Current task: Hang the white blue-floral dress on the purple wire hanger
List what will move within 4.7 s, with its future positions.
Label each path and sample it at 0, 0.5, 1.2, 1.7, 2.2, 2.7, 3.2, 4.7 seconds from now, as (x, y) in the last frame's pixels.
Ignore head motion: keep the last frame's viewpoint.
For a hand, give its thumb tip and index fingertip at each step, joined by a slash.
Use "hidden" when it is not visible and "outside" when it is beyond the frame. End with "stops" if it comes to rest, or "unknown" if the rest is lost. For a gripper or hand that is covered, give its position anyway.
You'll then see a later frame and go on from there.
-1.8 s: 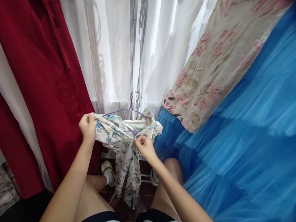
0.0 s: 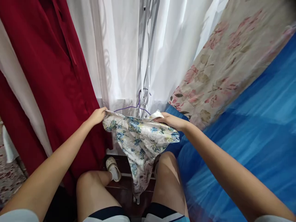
white blue-floral dress: (141, 142) (144, 151) (102, 180) (116, 169) (145, 155) (143, 154) (141, 153) (152, 156)
purple wire hanger: (138, 111) (139, 111) (98, 132) (135, 132) (153, 105) (154, 115) stops
left hand: (109, 114)/(110, 115) (120, 111)/(119, 114) (111, 113)/(113, 114) (168, 131)/(168, 125) (103, 118)/(122, 115) (121, 151)/(119, 146) (125, 157)/(123, 153) (146, 138)/(147, 131)

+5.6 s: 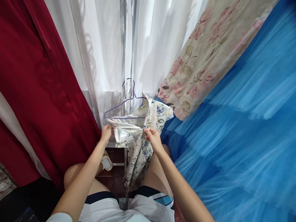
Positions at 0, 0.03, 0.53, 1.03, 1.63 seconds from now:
white blue-floral dress: (139, 139) (140, 140) (139, 155) (133, 166) (123, 152)
left hand: (114, 126)/(113, 129) (117, 128)/(115, 130) (139, 131)/(141, 131) (127, 158)/(127, 158) (100, 134)/(99, 134)
right hand: (145, 129)/(146, 134) (147, 130)/(148, 135) (140, 152)/(141, 145) (146, 144)/(142, 142) (145, 124)/(144, 114)

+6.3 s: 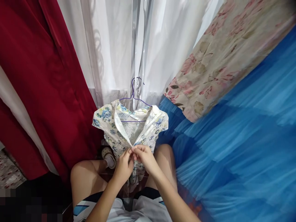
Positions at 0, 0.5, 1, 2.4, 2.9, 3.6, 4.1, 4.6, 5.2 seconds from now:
white blue-floral dress: (130, 139) (129, 138) (128, 137) (147, 142) (134, 135) (136, 133) (86, 168) (134, 141) (136, 141)
purple wire hanger: (133, 105) (133, 105) (133, 105) (133, 105) (132, 101) (133, 96) (96, 118) (153, 100) (144, 104)
left hand: (133, 157)/(136, 156) (128, 141)/(131, 138) (121, 101)/(122, 104) (133, 136)/(135, 137) (97, 112)/(100, 113) (112, 101)/(113, 101) (118, 103)/(114, 106) (113, 108)/(122, 109) (118, 139)/(115, 132)
right hand: (133, 146)/(131, 152) (133, 110)/(131, 114) (132, 117)/(133, 123) (159, 108)/(160, 110) (152, 109)/(147, 103) (169, 105)/(168, 109) (136, 139)/(136, 114) (164, 124)/(169, 106) (159, 138)/(157, 136)

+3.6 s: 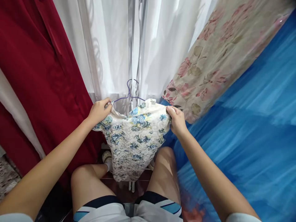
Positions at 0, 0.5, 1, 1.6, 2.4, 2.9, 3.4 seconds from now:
white blue-floral dress: (134, 137) (84, 173) (132, 145) (135, 145) (127, 144) (145, 140) (138, 144)
purple wire hanger: (129, 101) (93, 124) (148, 105) (139, 108) stops
left hand: (111, 106)/(112, 105) (116, 107)/(112, 111) (111, 112)/(120, 113) (117, 143)/(113, 136) (106, 147)/(95, 140) (135, 161)/(136, 165) (134, 144)/(137, 139)
right hand: (166, 109)/(164, 113) (134, 143)/(133, 118) (161, 127)/(165, 110) (157, 141)/(155, 140) (132, 152)/(133, 157) (136, 148)/(137, 155) (139, 111)/(140, 115)

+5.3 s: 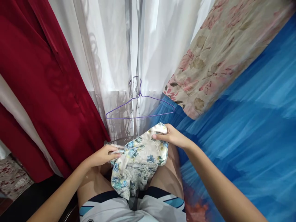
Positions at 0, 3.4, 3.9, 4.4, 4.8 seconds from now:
white blue-floral dress: (140, 160) hidden hidden (128, 146) (128, 143)
purple wire hanger: (140, 104) hidden hidden (131, 105) (131, 105)
right hand: (155, 138)/(153, 136) outside/(153, 178) (163, 188)/(150, 173) (143, 162)/(141, 159) (136, 154)/(139, 164)

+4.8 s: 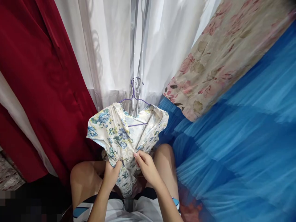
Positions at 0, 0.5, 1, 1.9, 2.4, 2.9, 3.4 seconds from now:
white blue-floral dress: (127, 143) (129, 139) (127, 140) (124, 136) (137, 145) (137, 175) (147, 144)
left hand: (120, 159)/(119, 153) (133, 158)/(135, 162) (125, 150)/(126, 147) (108, 98)/(110, 100) (117, 128)/(117, 131) (142, 154)/(143, 143) (130, 142)/(131, 144)
right hand: (135, 154)/(138, 164) (136, 141)/(133, 146) (136, 109)/(132, 111) (137, 122)/(135, 127) (140, 144)/(141, 150) (142, 156)/(141, 154) (157, 105)/(159, 107)

